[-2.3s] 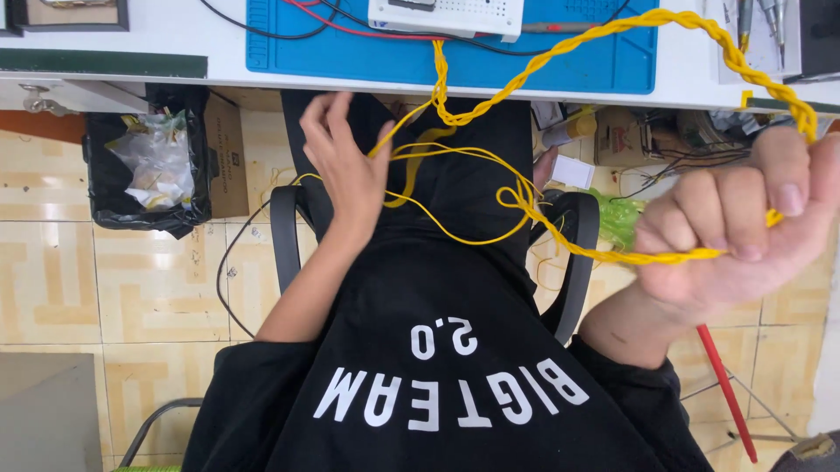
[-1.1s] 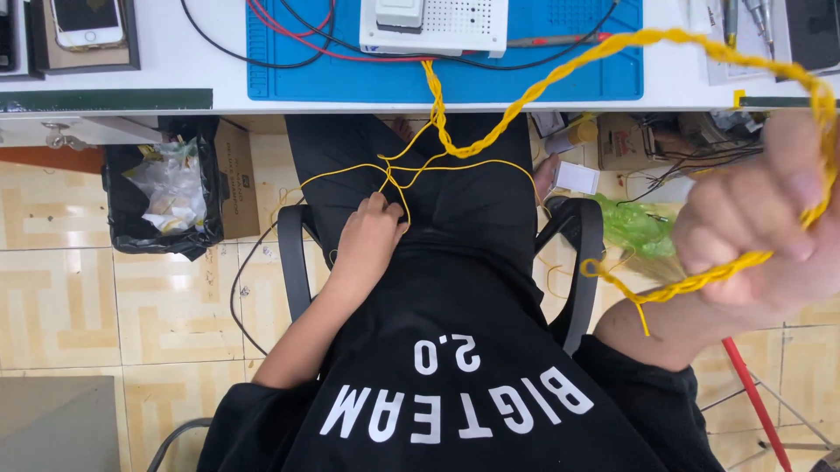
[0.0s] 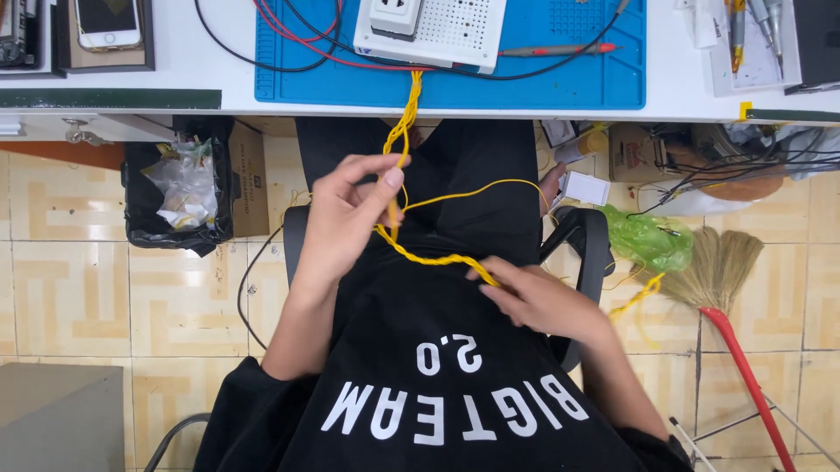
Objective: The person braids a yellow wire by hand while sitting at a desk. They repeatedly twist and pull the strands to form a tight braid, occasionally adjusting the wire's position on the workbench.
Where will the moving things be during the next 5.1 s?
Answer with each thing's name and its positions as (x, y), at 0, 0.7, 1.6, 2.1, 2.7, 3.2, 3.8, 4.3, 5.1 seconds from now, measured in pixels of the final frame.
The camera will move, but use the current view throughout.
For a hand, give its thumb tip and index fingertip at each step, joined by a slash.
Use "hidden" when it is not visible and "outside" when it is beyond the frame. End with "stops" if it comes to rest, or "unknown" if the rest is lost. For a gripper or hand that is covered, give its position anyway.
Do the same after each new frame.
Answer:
yellow wire bundle: (409, 254) (406, 235) (341, 126) (403, 116) (405, 104) (408, 114) (416, 109) (434, 129) (453, 105)
white socket board: (429, 31) (429, 31) (429, 31) (429, 31) (429, 31) (429, 31) (433, 12) outside (437, 26)
left hand: (393, 172)/(401, 156) (390, 229)/(374, 222) (203, 153)/(164, 153) (414, 148)/(406, 118) (402, 131)/(415, 107) (429, 152)/(412, 118) (437, 100)/(413, 73) (432, 120)/(431, 88) (444, 118)/(433, 103)
right hand: (486, 290)/(472, 281) (438, 213)/(431, 226) (504, 181)/(487, 179) (449, 203)/(441, 202) (484, 171)/(479, 174) (477, 156)/(477, 147) (479, 45)/(494, 14) outside (450, 107)/(488, 72)

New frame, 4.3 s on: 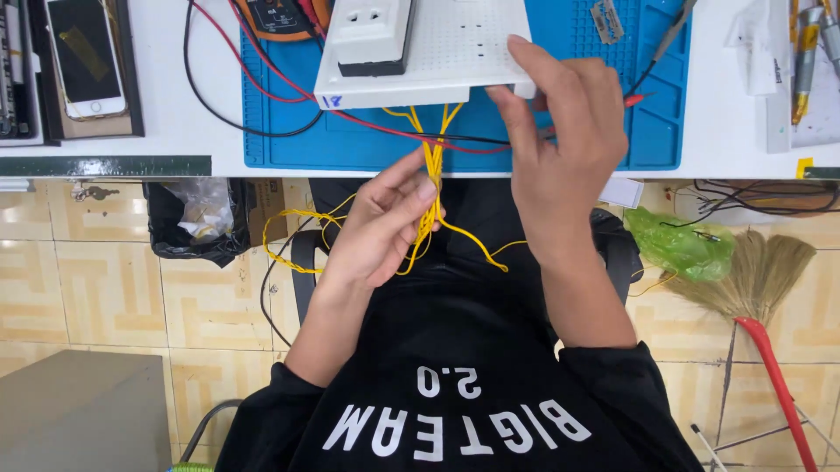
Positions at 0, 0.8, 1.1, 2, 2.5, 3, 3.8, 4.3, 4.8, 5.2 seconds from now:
yellow wire bundle: (430, 197) (448, 181) (449, 184) (453, 182) (448, 183) (458, 207) (424, 230) (429, 231) (430, 231) (413, 233)
white socket board: (427, 46) (432, 98) stops
left hand: (426, 191)/(429, 146) (440, 190)/(428, 173) (430, 186)/(417, 170) (442, 187)/(435, 162) (414, 185)/(430, 181) (424, 206)/(420, 178) (434, 201)/(450, 183) (435, 208)/(447, 182) (430, 205)/(443, 170) (416, 184)/(449, 172)
right hand: (497, 79)/(515, 48) (444, 187)/(487, 153) (445, 184)/(485, 158) (456, 182)/(477, 176) (462, 184)/(475, 187) (462, 186)/(493, 184) (462, 191)/(454, 179) (451, 190)/(445, 177) (488, 189)/(493, 173) (417, 239)/(449, 213)

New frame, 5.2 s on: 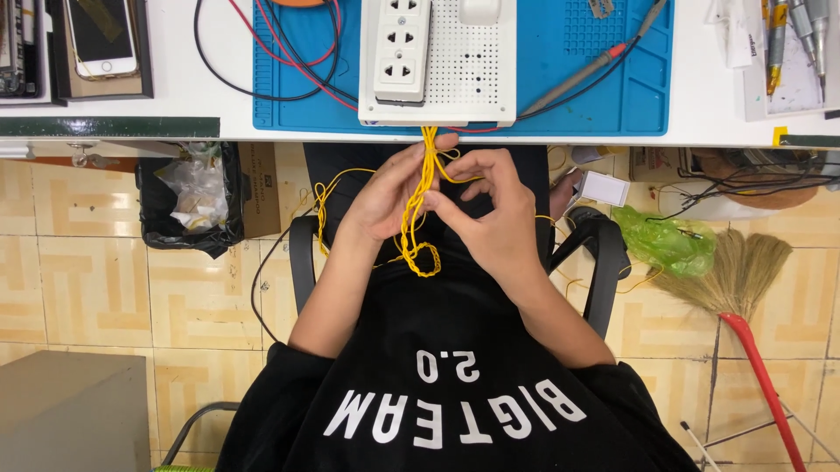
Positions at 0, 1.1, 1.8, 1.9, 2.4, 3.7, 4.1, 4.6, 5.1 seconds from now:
yellow wire bundle: (420, 194) (455, 167) (464, 187) (464, 189) (469, 193) (460, 149) (457, 150) (468, 190) (444, 175)
left hand: (422, 149)/(454, 140) (443, 153)/(441, 155) (432, 156)/(436, 144) (430, 159)/(430, 146) (449, 161)/(455, 150) (450, 166)/(453, 162) (453, 188)/(439, 181) (416, 156)/(431, 148) (448, 162)/(449, 147)
right hand: (426, 193)/(458, 167) (450, 170)/(480, 157) (456, 159)/(458, 146) (462, 161)/(459, 148) (465, 163)/(457, 159) (463, 152)/(462, 148) (460, 154)/(461, 149) (458, 152)/(458, 147) (443, 182)/(451, 165)

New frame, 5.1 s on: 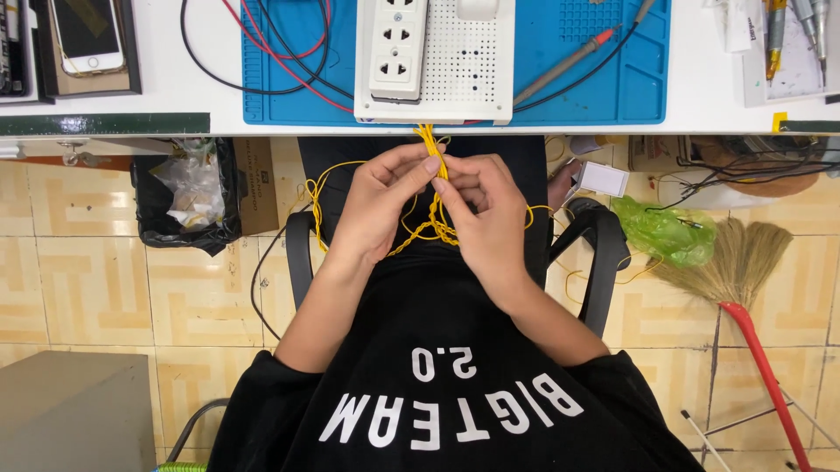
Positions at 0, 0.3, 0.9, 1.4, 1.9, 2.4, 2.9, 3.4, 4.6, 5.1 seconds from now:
yellow wire bundle: (438, 173) (433, 178) (431, 166) (420, 163) (424, 184) (424, 185) (424, 187) (423, 187) (430, 154) (415, 184)
left hand: (443, 160)/(444, 144) (438, 163)/(444, 155) (437, 170)/(439, 157) (429, 171)/(428, 149) (420, 167)/(420, 131) (421, 168)/(421, 131) (421, 169)/(423, 132) (420, 168)/(423, 131) (421, 163)/(420, 147) (420, 153)/(401, 145)
right hand: (438, 180)/(446, 162) (432, 183)/(464, 174) (439, 185)/(457, 181) (429, 187)/(438, 179) (438, 158)/(439, 149) (431, 153)/(428, 148) (433, 159)/(432, 150) (432, 157)/(429, 153) (446, 147)/(450, 153) (460, 159)/(455, 158)

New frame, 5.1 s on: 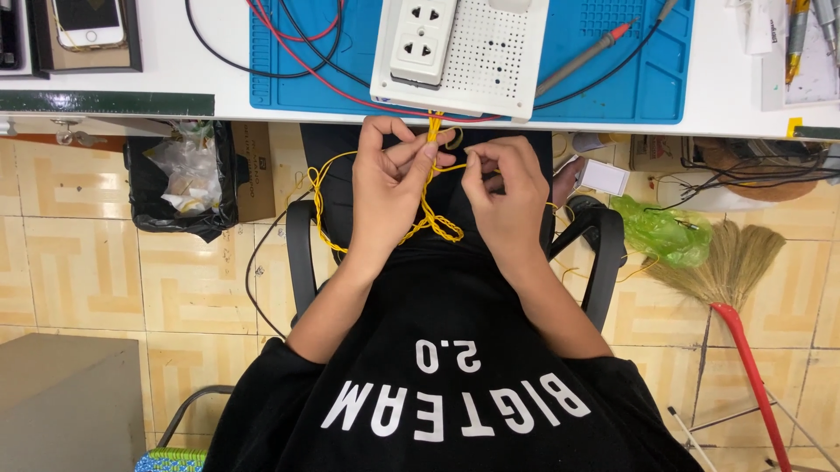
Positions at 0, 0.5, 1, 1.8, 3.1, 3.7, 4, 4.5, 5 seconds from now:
yellow wire bundle: (428, 177) (450, 176) (458, 177) (472, 172) (477, 166) (482, 159) (484, 158) (486, 170) (485, 158)
left hand: (435, 145)/(416, 136) (440, 152)/(454, 132) (454, 160)/(468, 148) (432, 152)/(435, 149) (465, 152)/(460, 149) (466, 150)/(464, 138) (465, 144)/(463, 135) (462, 154)/(471, 142) (471, 141)/(478, 136)
right hand: (475, 153)/(470, 151) (449, 187)/(474, 169) (463, 194)/(476, 168) (468, 171)/(461, 173) (478, 163)/(464, 167) (482, 156)/(468, 174) (481, 158)/(466, 174) (484, 158)/(467, 177) (484, 158)/(470, 182)

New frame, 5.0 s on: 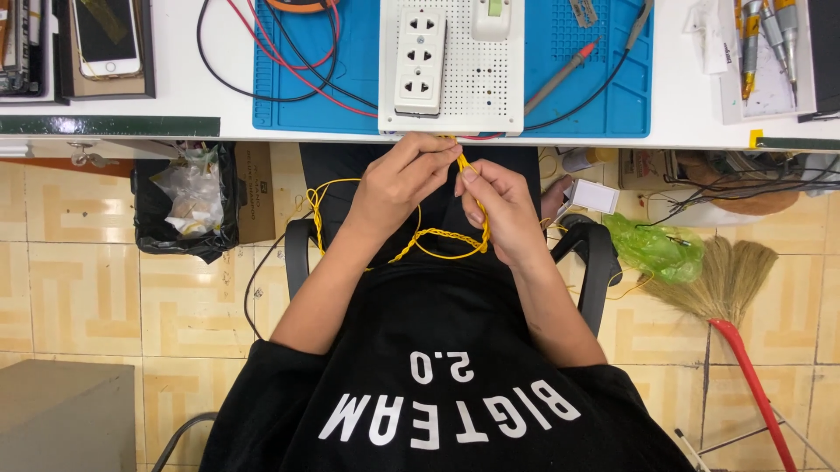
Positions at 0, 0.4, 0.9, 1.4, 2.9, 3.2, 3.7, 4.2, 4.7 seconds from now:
yellow wire bundle: (467, 170) (465, 172) (472, 156) (445, 186) (433, 175) (429, 176) (427, 189) (441, 186) (454, 178)
left hand: (452, 155)/(459, 150) (437, 152)/(444, 149) (443, 194)/(449, 192) (415, 170)/(431, 175) (436, 176)/(420, 154) (433, 166)/(427, 157) (423, 168)/(404, 158) (438, 167)/(438, 163) (406, 179)/(411, 177)
right hand: (466, 171)/(455, 193) (466, 172)/(454, 185) (472, 154)/(467, 165) (440, 191)/(432, 183) (427, 206)/(424, 198) (440, 188)/(454, 165) (426, 196)/(439, 160) (438, 189)/(444, 153) (449, 182)/(448, 165)

